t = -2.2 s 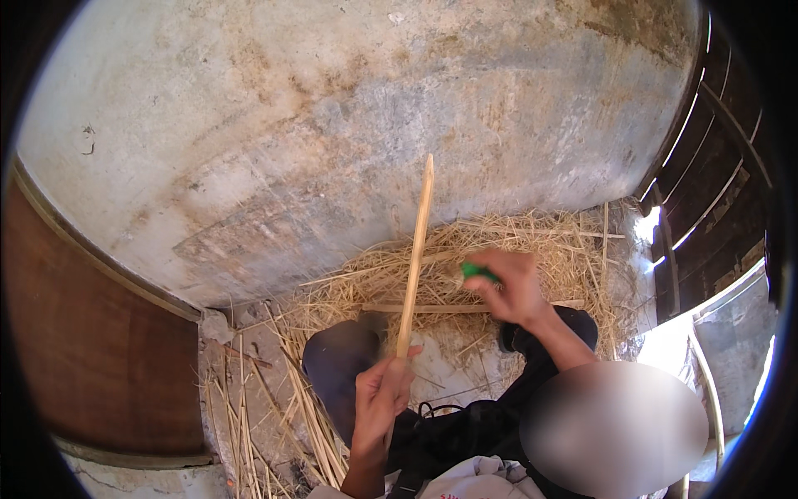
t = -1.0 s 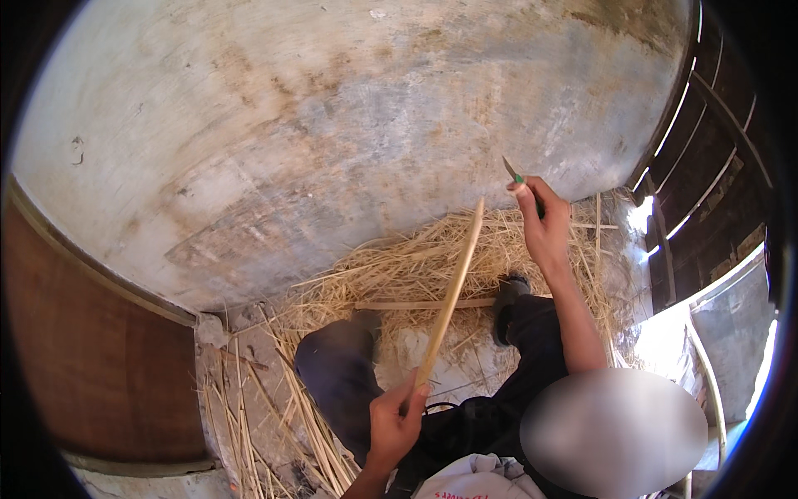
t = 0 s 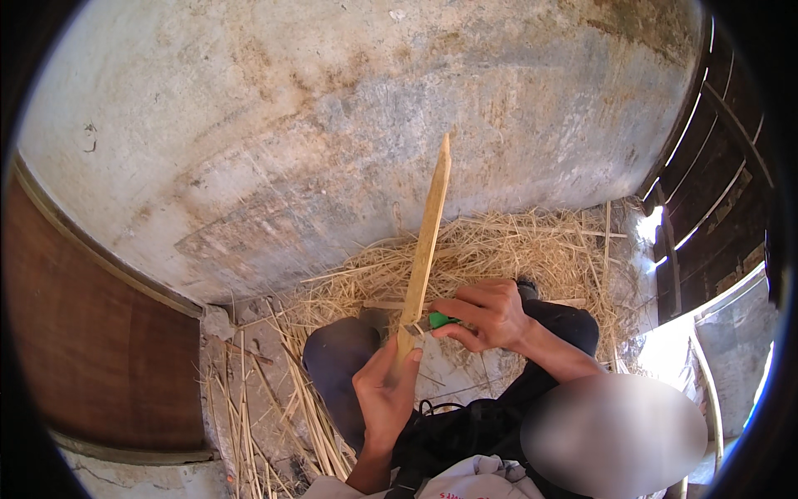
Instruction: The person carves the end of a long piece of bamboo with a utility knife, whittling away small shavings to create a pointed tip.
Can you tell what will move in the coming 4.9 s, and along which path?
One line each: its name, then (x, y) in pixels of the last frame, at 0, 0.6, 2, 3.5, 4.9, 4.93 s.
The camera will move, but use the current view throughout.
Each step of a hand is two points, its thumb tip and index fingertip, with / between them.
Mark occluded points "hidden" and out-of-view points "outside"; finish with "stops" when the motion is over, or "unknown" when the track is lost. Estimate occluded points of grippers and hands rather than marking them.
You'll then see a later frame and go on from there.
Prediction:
pointed bamboo strip: (419, 279) (433, 327) (455, 303) (417, 282) (409, 323) (411, 322)
green utility knife: (439, 319) (497, 202) (511, 234) (436, 304) (508, 198) (505, 200)
left hand: (414, 353)/(401, 328) (419, 381)/(410, 358) (441, 353)/(451, 357) (414, 346)/(407, 346) (404, 372)/(408, 385) (404, 371)/(408, 385)
right hand: (437, 334)/(438, 309) (485, 206)/(490, 202) (481, 241)/(472, 244) (431, 320)/(434, 291) (507, 202)/(508, 197) (503, 205)/(504, 199)

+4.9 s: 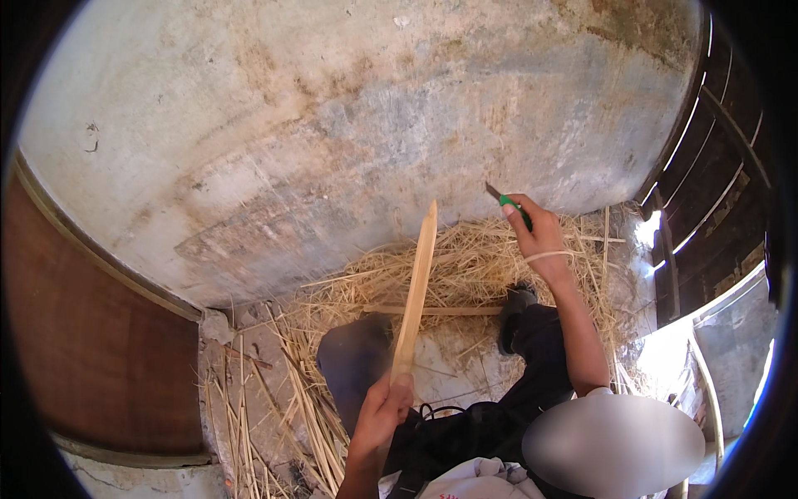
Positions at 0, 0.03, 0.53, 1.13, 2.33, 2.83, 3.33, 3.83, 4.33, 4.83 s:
pointed bamboo strip: (410, 327) (412, 326) (415, 313) (407, 293) (428, 317) (428, 321) (416, 312) (420, 287) (420, 301) (420, 315)
green utility knife: (507, 203) (504, 205) (485, 243) (435, 331) (470, 249) (478, 231) (455, 289) (437, 315) (453, 281) (472, 246)
left hand: (405, 376)/(409, 389) (405, 375)/(409, 389) (409, 369)/(413, 385) (407, 359)/(416, 364) (418, 373)/(414, 369) (422, 383)/(413, 378) (403, 363)/(411, 353) (407, 354)/(402, 337) (408, 360)/(400, 343) (406, 372)/(399, 355)
right hand: (506, 207)/(508, 202) (503, 210)/(503, 204) (486, 255)/(491, 249) (435, 343)/(431, 317) (455, 275)/(462, 253) (482, 227)/(486, 214) (450, 298)/(452, 277) (434, 326)/(436, 303) (446, 297)/(452, 273) (459, 265)/(467, 243)

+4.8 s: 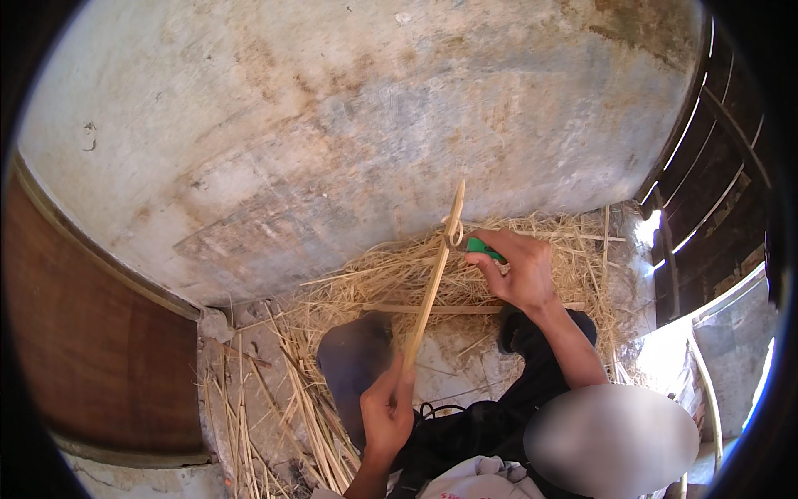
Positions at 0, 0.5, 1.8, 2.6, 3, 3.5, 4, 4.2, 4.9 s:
pointed bamboo strip: (424, 314) (414, 331) (419, 283) (437, 326) (442, 315) (443, 305) (454, 295) (455, 294) (441, 252)
green utility knife: (478, 246) (521, 200) (439, 316) (530, 198) (507, 238) (510, 238) (510, 242) (514, 239) (458, 309)
left hand: (410, 372)/(402, 355) (407, 381)/(398, 361) (413, 354)/(404, 337) (425, 387)/(415, 372) (431, 376)/(428, 356) (442, 350)/(437, 335) (459, 348)/(445, 332) (442, 366)/(437, 348) (432, 343)/(429, 325)
right hand: (464, 264)/(473, 242) (517, 208)/(517, 202) (437, 330)/(438, 306) (530, 193)/(513, 198) (482, 250)/(475, 245) (477, 257)/(475, 232) (475, 266)/(475, 243) (476, 262)/(476, 241) (455, 325)/(452, 294)

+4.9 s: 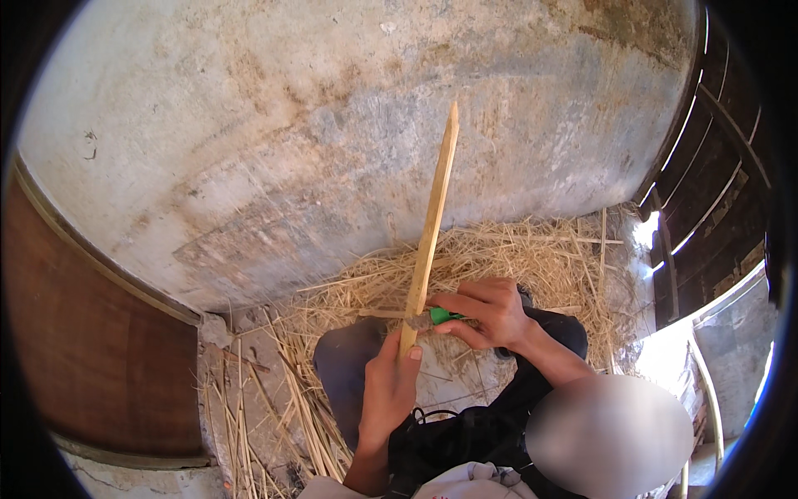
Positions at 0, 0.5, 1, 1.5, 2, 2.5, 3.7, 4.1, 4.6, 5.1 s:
pointed bamboo strip: (424, 259) (420, 265) (423, 290) (412, 274) (412, 275) (409, 276) (417, 305) stops
green utility knife: (440, 316) (439, 312) (489, 221) (439, 311) (427, 315) (427, 306) (464, 239) (463, 244) (442, 299) (440, 296)
left hand: (416, 349)/(413, 331) (410, 346)/(407, 345) (417, 364)/(404, 360) (404, 352)/(402, 355) (405, 348)/(405, 350) (404, 352)/(405, 356) (405, 377)/(411, 390) (398, 366)/(411, 382) (404, 358)/(412, 375) (405, 361)/(409, 378)
right hand: (438, 331)/(434, 300) (437, 325)/(435, 293) (480, 241)/(485, 221) (433, 324)/(431, 299) (424, 330)/(420, 297) (426, 310)/(429, 276) (454, 246)/(459, 222) (454, 256)/(455, 240) (439, 316)/(437, 285) (435, 308)/(440, 281)

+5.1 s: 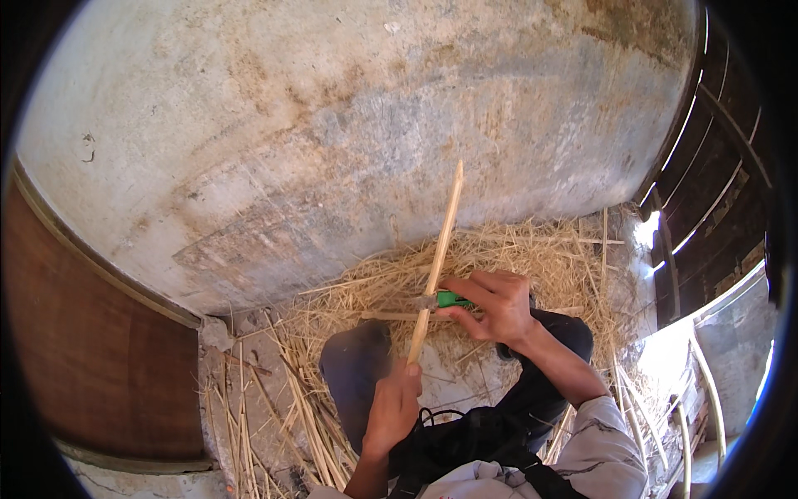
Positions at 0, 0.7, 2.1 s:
green utility knife: (448, 299) (471, 258) (502, 259)
right hand: (443, 312)/(448, 285) (460, 267)/(466, 245) (465, 259)/(472, 246)

